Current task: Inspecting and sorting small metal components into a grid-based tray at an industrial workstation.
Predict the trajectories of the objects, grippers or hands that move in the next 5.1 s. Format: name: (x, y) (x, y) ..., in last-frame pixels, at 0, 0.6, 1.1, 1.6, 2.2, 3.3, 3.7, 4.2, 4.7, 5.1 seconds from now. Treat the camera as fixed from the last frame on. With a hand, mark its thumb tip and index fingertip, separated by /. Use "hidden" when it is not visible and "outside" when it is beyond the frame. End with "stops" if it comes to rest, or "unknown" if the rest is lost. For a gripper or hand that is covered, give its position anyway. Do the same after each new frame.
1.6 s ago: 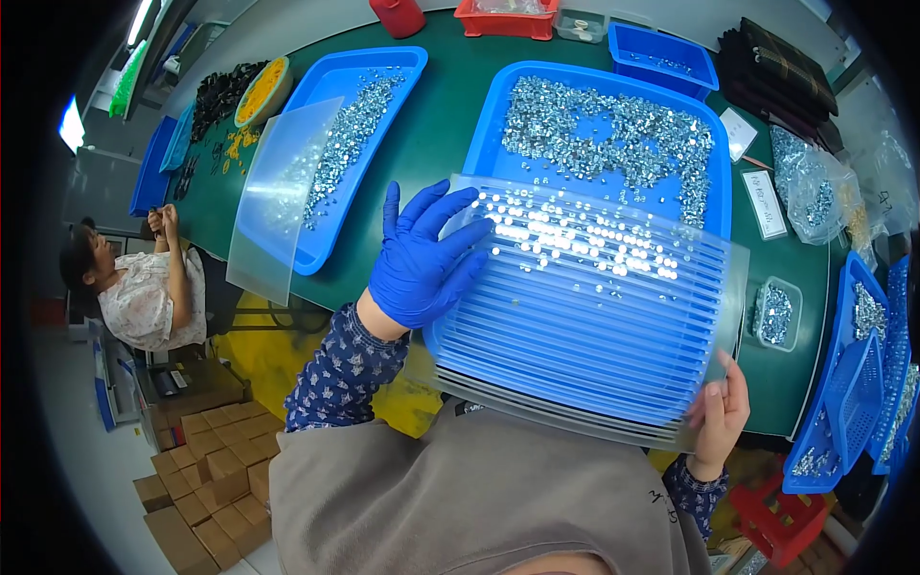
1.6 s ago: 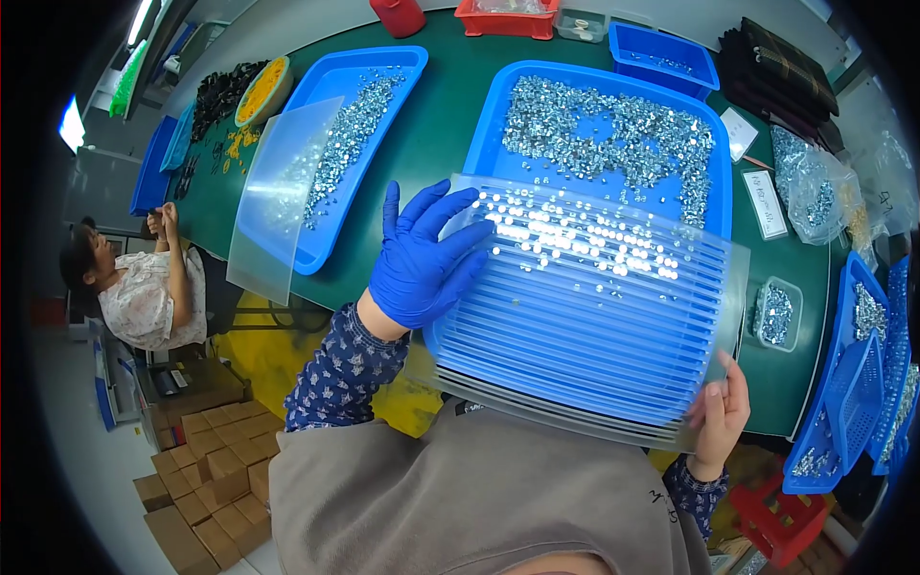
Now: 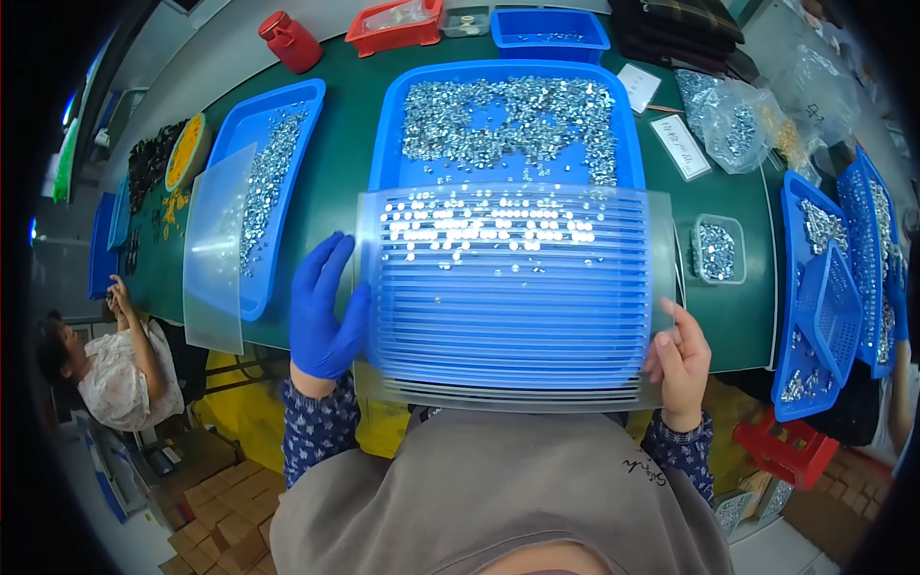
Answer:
handful of small silver metal parts: hidden hidden hidden hidden hidden (563, 120) (599, 195) (597, 225) stops
left hand: (362, 289)/(356, 244) (366, 321)/(357, 287) (370, 320)/(359, 286) (367, 334)/(355, 297) (520, 155)/(547, 101) (576, 123)/(570, 112) (601, 197)/(607, 179) (593, 261)/(631, 190) unknown
right hand: (664, 332)/(665, 302) (705, 343)/(703, 292) (705, 339)/(705, 291) (670, 337)/(668, 310) (653, 345)/(654, 324) (641, 333)/(648, 311) stops

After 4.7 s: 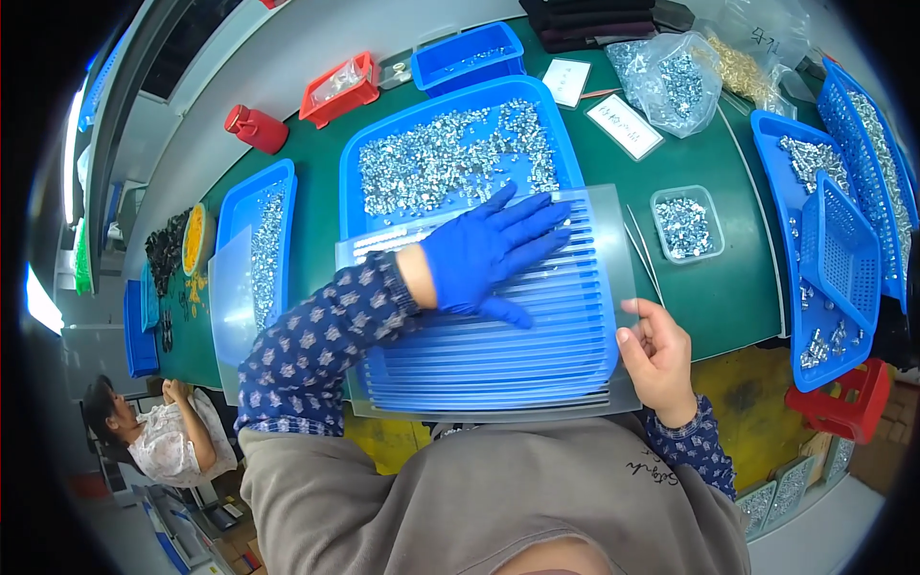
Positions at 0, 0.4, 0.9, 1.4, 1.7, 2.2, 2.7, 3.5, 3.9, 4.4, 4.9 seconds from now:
right hand: (621, 332)/(626, 305) (619, 335)/(627, 309) (619, 337)/(626, 310) (624, 335)/(630, 309) (628, 334)/(633, 307) (633, 333)/(636, 307) (628, 333)/(632, 307) (627, 333)/(632, 308) (630, 332)/(633, 307) (634, 330)/(636, 300) (655, 326)/(663, 268)

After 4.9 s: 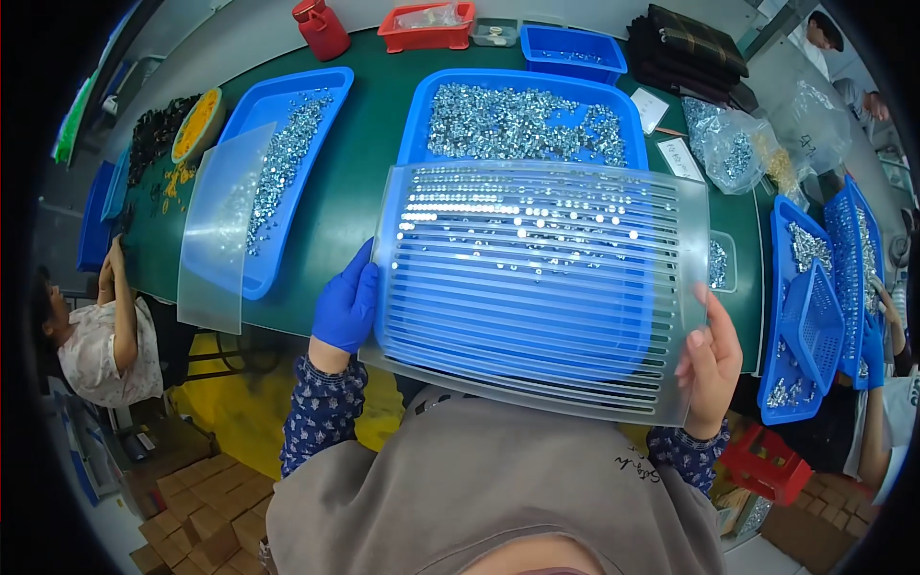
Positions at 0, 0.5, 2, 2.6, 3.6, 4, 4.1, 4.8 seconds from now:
translucent slotted sorting tray: (538, 285) (536, 284) (519, 258) (520, 253) (517, 260) (513, 263) stops
handful of small silver metal parts: hidden hidden (525, 124) (564, 236) (548, 248) (536, 236) stops
handful of small silver metal parts: hidden hidden hidden hidden hidden (487, 108) (487, 108) (508, 113)
left hand: (372, 268)/(370, 240) (376, 269)/(374, 240) (527, 131)/(526, 122) (558, 257)/(568, 227) (504, 321)/(568, 243) (492, 145)/(513, 94) (469, 135)/(491, 88) (503, 125)/(500, 118)
right hand: (692, 330)/(699, 287) (691, 329)/(701, 288) (647, 305)/(658, 279) (648, 294)/(657, 267) (645, 302)/(657, 272) (644, 307)/(655, 276) (642, 308)/(654, 276) (643, 321)/(656, 286)

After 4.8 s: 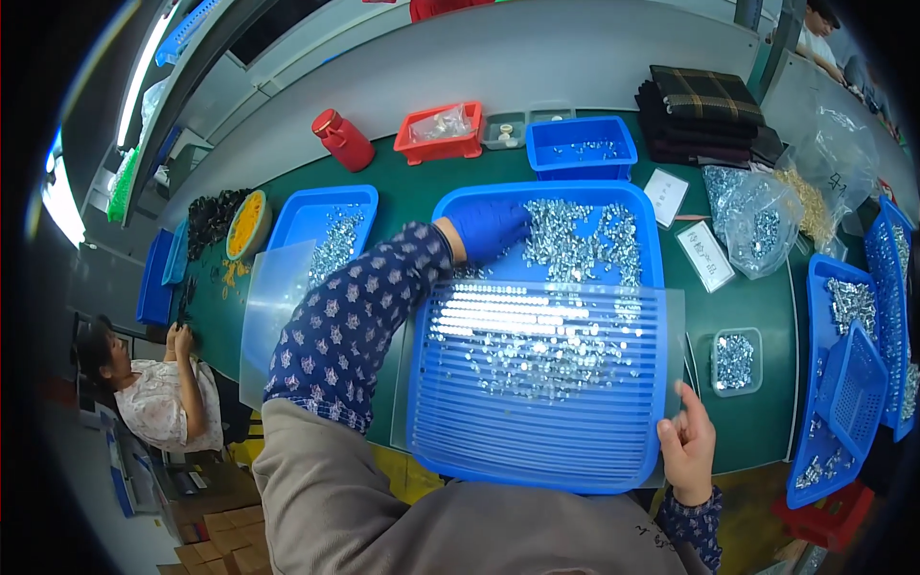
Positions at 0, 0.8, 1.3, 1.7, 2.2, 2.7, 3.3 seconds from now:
handful of small silver metal parts: (520, 227) (563, 388) (569, 379) (577, 383) hidden hidden hidden
left hand: (522, 234)/(520, 223) (557, 401)/(579, 365) (553, 433)/(606, 365) (550, 419)/(601, 344) (563, 409)/(612, 310) (553, 390)/(586, 299) (544, 385)/(576, 295)

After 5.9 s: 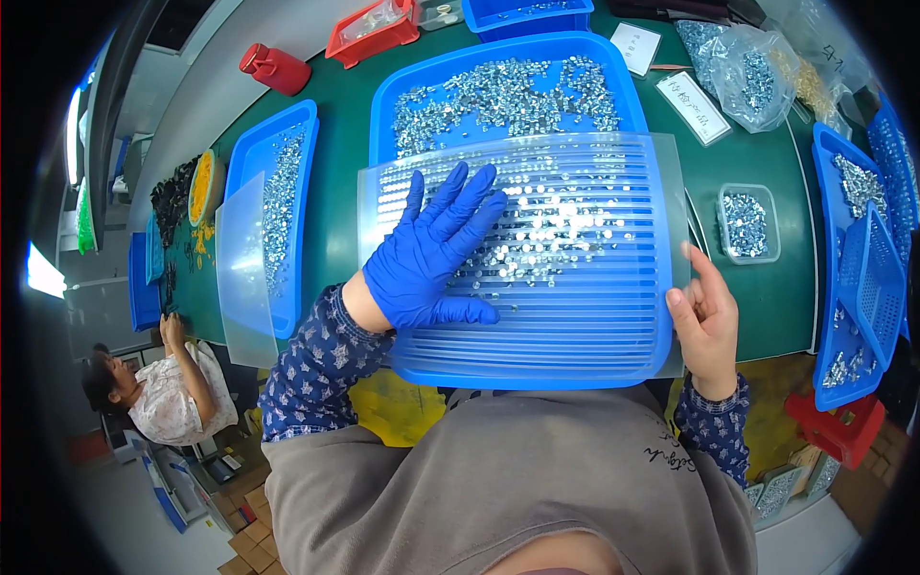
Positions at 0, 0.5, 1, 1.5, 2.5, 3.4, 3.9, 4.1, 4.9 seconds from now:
left hand: (500, 319)/(506, 197) (537, 346)/(583, 235) (557, 351)/(619, 242) (543, 353)/(598, 252) (516, 342)/(549, 227) unknown
right hand: (669, 290)/(683, 248) (667, 292)/(680, 249) (666, 293)/(681, 248) (717, 272)/(721, 237) (678, 239)/(679, 231) (639, 267)/(629, 253) (635, 277)/(626, 254) (636, 273)/(628, 252) (638, 272)/(632, 250)

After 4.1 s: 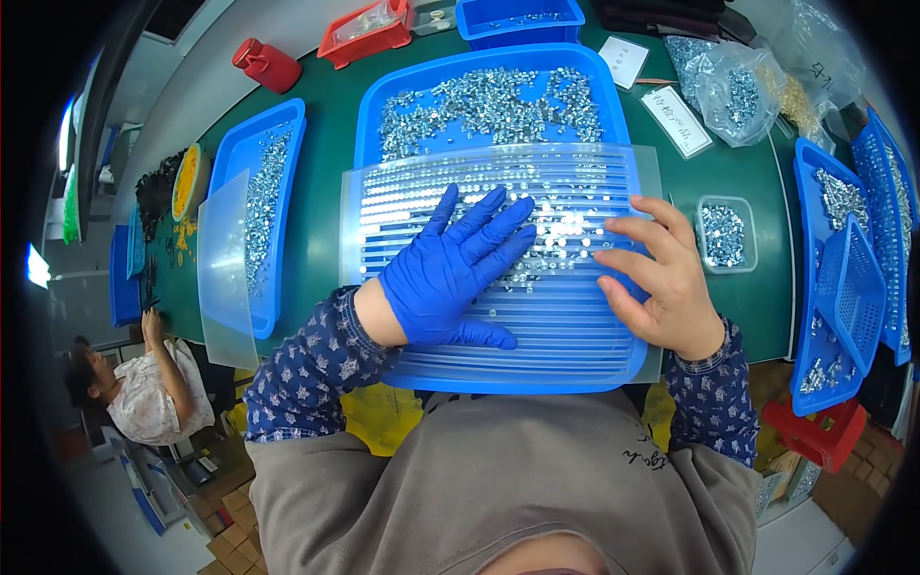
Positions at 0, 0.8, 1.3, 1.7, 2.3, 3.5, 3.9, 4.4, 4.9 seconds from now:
left hand: (508, 342)/(534, 230) (522, 346)/(545, 236) (524, 353)/(547, 246) (528, 383)/(552, 277) (531, 402)/(562, 306) (478, 356)/(501, 256) (471, 296)/(481, 198) (411, 283)/(395, 176) (425, 300)/(414, 210)

